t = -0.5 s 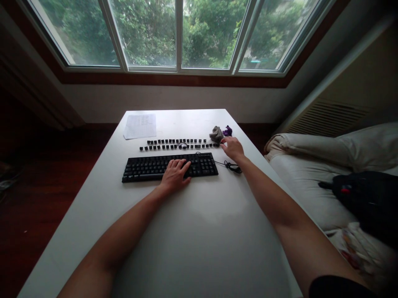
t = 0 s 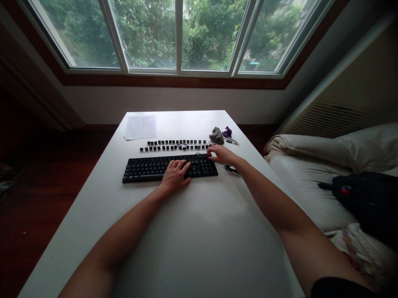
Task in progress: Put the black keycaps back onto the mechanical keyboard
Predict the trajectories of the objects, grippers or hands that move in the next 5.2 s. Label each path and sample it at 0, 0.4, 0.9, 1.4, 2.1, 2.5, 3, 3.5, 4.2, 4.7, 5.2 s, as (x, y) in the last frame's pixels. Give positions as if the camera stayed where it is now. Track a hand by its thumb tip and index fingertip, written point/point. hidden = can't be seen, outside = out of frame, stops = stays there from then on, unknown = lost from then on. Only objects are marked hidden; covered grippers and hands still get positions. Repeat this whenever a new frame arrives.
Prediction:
black keycap: (218, 146) (218, 146) (218, 146) (218, 146) (218, 146) (218, 146) (214, 147) (206, 153) stops
right hand: (210, 158)/(208, 156) (209, 159)/(206, 157) (207, 152)/(206, 154) (205, 154)/(208, 156) (219, 148)/(219, 143) (220, 147)/(217, 145) (216, 149)/(213, 146) (207, 155)/(205, 152) stops

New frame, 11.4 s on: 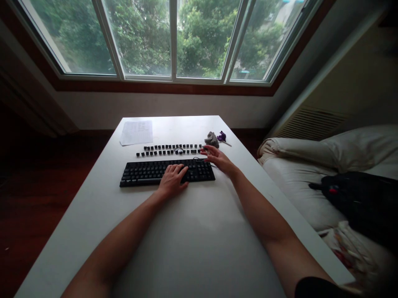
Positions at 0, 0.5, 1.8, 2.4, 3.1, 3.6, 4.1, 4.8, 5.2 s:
keycap puller: (206, 151) (207, 149) (205, 152) (207, 155) (216, 153) (201, 158) (192, 166) stops
black keycap: (203, 161) (203, 161) (203, 161) (205, 160) (210, 159) (196, 164) (187, 169) stops
left hand: (188, 182)/(189, 168) (188, 182)/(190, 168) (188, 182)/(191, 168) (189, 182)/(191, 168) (189, 182)/(191, 168) (188, 174)/(188, 165) (185, 173)/(187, 169) (185, 170)/(187, 168) (188, 173)/(189, 171)
right hand: (208, 157)/(205, 148) (209, 147)/(208, 147) (205, 155)/(204, 155) (205, 161)/(203, 159) (212, 150)/(214, 154) (199, 158)/(199, 160) (193, 163)/(193, 165) (190, 166)/(189, 167) (196, 161)/(194, 164)

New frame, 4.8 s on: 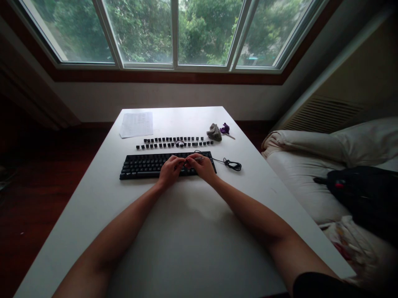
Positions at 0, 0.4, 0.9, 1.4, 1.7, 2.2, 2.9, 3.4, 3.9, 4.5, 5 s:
keycap puller: (188, 160) (191, 159) (191, 160) (220, 146) (218, 152) stops
black keycap: (185, 162) (187, 162) (187, 162) (181, 159) (182, 161) (183, 159) (186, 162) (193, 158) (204, 155) stops
right hand: (188, 159)/(187, 160) (194, 154)/(192, 157) (194, 156)/(192, 158) (221, 146)/(218, 145) (222, 152)/(217, 149) (192, 160)/(190, 159) (189, 165)/(187, 162) (194, 161)/(193, 158) (205, 156)/(203, 154) (206, 157)/(203, 155) (206, 153)/(203, 152)

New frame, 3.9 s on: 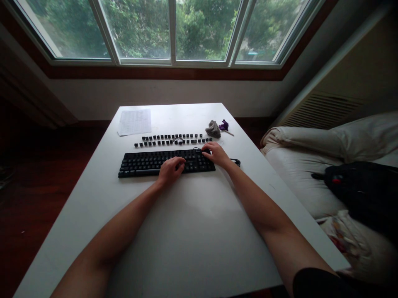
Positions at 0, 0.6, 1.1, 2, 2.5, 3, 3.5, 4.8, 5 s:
left hand: (183, 165)/(186, 163) (183, 165)/(186, 164) (183, 166)/(186, 164) (184, 167)/(187, 166) (184, 167)/(187, 166) (187, 174)/(192, 167) (187, 175)/(193, 165) (187, 174)/(194, 166) (184, 167)/(187, 161)
right hand: (203, 153)/(202, 151) (204, 153)/(202, 152) (204, 149)/(202, 148) (208, 146)/(204, 148) (210, 147)/(206, 148) (214, 152)/(210, 154) (202, 154)/(200, 150) stops

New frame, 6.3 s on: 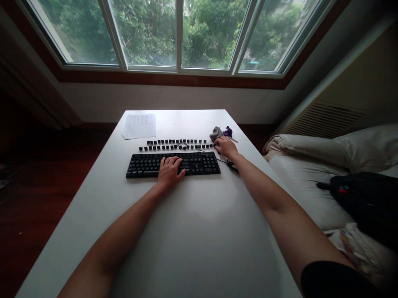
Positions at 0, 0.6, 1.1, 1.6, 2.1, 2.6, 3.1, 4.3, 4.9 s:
black keycap: (215, 145) (213, 141) (204, 153) (202, 154) (202, 154) (202, 154) (203, 154) hidden (204, 154)
right hand: (215, 147)/(215, 144) (214, 144)/(213, 141) (205, 157)/(204, 155) (203, 158)/(202, 156) (204, 157)/(202, 156) (205, 157)/(202, 156) (205, 158)/(203, 156) (194, 177)/(195, 156) (208, 151)/(205, 148)

